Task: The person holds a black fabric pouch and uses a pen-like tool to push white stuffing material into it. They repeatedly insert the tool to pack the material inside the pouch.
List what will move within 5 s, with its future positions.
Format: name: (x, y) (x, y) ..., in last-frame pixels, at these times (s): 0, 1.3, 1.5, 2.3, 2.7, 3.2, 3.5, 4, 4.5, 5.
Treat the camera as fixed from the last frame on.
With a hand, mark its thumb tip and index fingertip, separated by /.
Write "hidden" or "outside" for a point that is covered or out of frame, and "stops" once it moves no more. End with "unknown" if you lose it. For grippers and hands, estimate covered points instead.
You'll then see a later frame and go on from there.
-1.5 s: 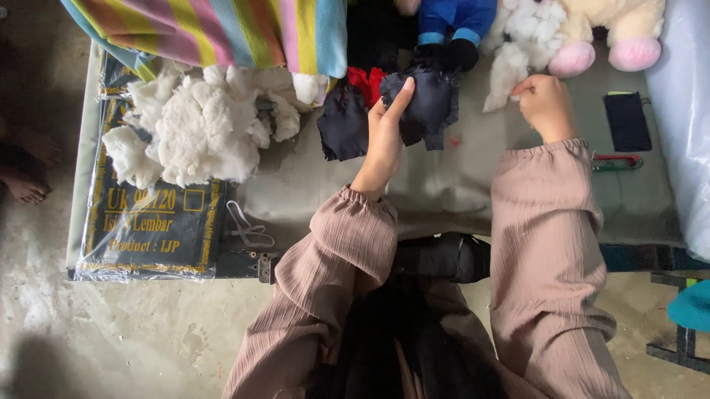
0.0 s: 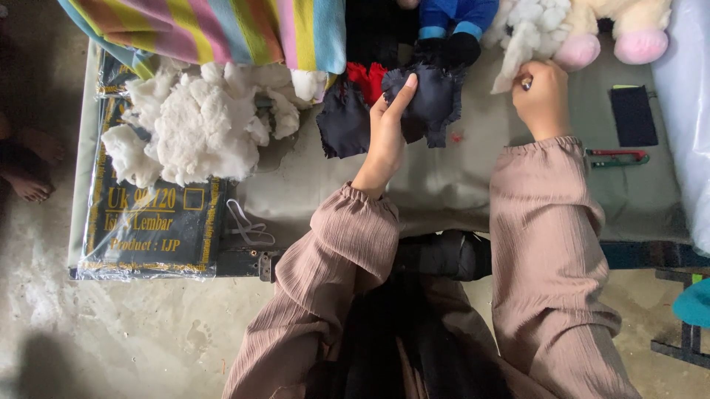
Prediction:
black fabric pouch: (427, 103) (424, 100) (423, 99) (435, 99) (445, 104) (450, 117) (446, 117) (449, 121) stops
purple pen-like screwdriver: (526, 83) hidden hidden (598, 74) (536, 102) (517, 106) (514, 108) (508, 111) hidden hidden
small tuft of white stuffing: hidden hidden hidden (588, 39) (497, 86) (482, 96) (470, 109) (467, 114) (459, 103) hidden
left hand: (408, 84)/(420, 89) (407, 83)/(419, 88) (404, 80)/(416, 87) (426, 90)/(429, 80) (451, 112)/(447, 94) (462, 129)/(460, 106) (463, 126)/(459, 108) (467, 135)/(463, 123) (461, 124)/(458, 118) (465, 129)/(466, 102)
right hand: (518, 83)/(517, 76) (521, 115)/(521, 82) (530, 115)/(529, 74) (588, 51)/(591, 18) (502, 94)/(501, 79) (482, 104)/(481, 92) (481, 106)/(472, 109) (473, 114)/(468, 111) (465, 107)/(464, 116) (487, 91)/(464, 102)

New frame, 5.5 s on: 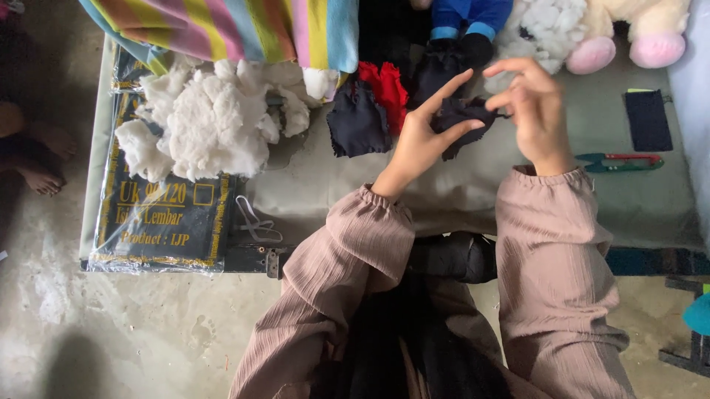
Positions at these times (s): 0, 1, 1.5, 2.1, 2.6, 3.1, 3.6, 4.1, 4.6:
black fabric pouch: (463, 120) (457, 117) (450, 130) (450, 131) (442, 125) (445, 129) (443, 128) (451, 130) (451, 130)
purple pen-like screwdriver: hidden (546, 112) (535, 101) (514, 110) (487, 116) (504, 117) (477, 125) (491, 118) (493, 116)
left hand: (477, 131)/(467, 71) (467, 124)/(469, 104) (444, 149)/(466, 122) (455, 153)/(467, 122) (452, 141)/(458, 120) (456, 144)/(466, 118) (457, 144)/(459, 120) (459, 147)/(465, 127) (459, 148)/(465, 124)
right hand: (516, 83)/(490, 69) (553, 86)/(542, 61) (548, 62)/(538, 78) (545, 80)/(532, 96) (500, 93)/(499, 105) (528, 89)/(520, 104) (481, 100)/(472, 119) (509, 83)/(498, 110) (530, 78)/(509, 103)

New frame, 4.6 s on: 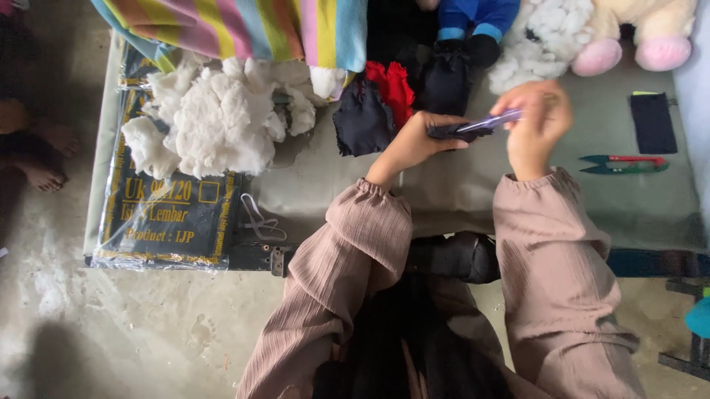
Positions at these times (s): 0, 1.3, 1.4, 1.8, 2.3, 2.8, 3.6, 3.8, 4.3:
black fabric pouch: (456, 132) (430, 104) (432, 102) (417, 95) stops
purple pen-like screwdriver: (499, 119) (532, 123) (527, 113) (505, 104) (503, 109) (505, 111) stops
left hand: (464, 150)/(470, 126) (435, 95)/(436, 85) (434, 93)/(437, 84) (395, 80)/(411, 75) stops
right hand: (536, 81)/(515, 105) (518, 80)/(513, 86) (506, 84)/(496, 91) (534, 73)/(526, 80) (516, 84)/(510, 93) (512, 86)/(508, 97) (523, 81)/(516, 92) (511, 84)/(508, 93) (521, 80)/(515, 92)

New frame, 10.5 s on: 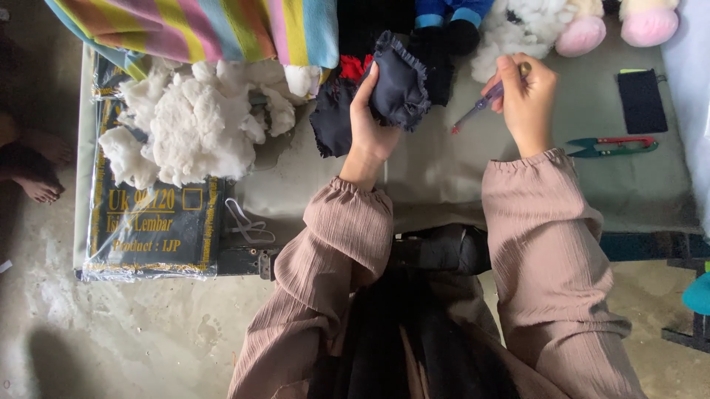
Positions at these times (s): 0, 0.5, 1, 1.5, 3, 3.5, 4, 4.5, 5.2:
black fabric pouch: (399, 83) (399, 81) (398, 81) (392, 80) (403, 83) (439, 117) (419, 99) (440, 99) (449, 109)
purple pen-like screwdriver: (494, 94) (498, 91) (493, 92) (500, 94) (500, 96) (534, 76) (549, 79) (557, 85) (536, 80)
left hand: (373, 69)/(393, 62) (373, 68)/(393, 60) (372, 67)/(391, 58) (367, 67)/(387, 55) (378, 67)/(400, 59) (449, 133)/(449, 107) (434, 102)/(427, 81) (447, 123)/(442, 82) (461, 128)/(460, 100)
right hand: (502, 57)/(496, 78) (515, 52)/(508, 77) (504, 56)/(499, 74) (519, 53)/(510, 66) (518, 55)/(508, 77) (616, 46)/(574, 59) (631, 56)/(581, 67) (633, 51)/(580, 70) (616, 51)/(572, 61)

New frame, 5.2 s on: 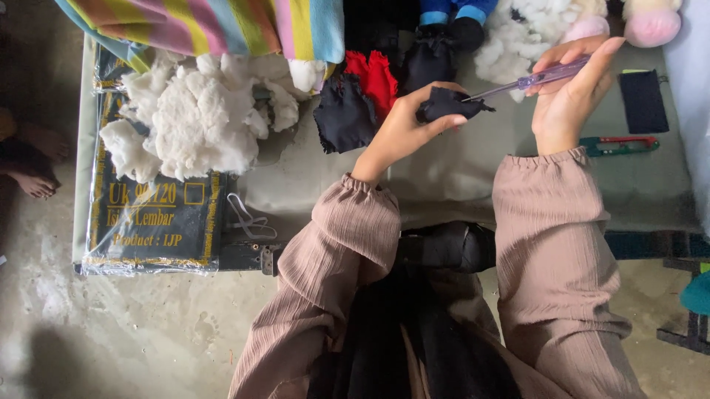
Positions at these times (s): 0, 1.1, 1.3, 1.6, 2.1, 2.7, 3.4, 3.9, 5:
purple pen-like screwdriver: (538, 79) (534, 89) (542, 89) (515, 99) (521, 96) (515, 97) (518, 92) (519, 93) (529, 94)
left hand: (462, 125)/(462, 97) (469, 132)/(468, 105) (469, 129)/(466, 100) (468, 134)/(465, 106) (460, 118)/(458, 95) (451, 116)/(450, 91) (453, 116)/(453, 94) (454, 116)/(455, 94) (453, 117)/(438, 84)
right hand: (618, 51)/(573, 60) (614, 59)/(574, 68) (620, 62)/(582, 68) (550, 68)/(537, 81) (580, 75)/(549, 78) (485, 89)/(481, 95) (492, 83)/(484, 95) (494, 83)/(484, 96) (512, 80)/(495, 89)

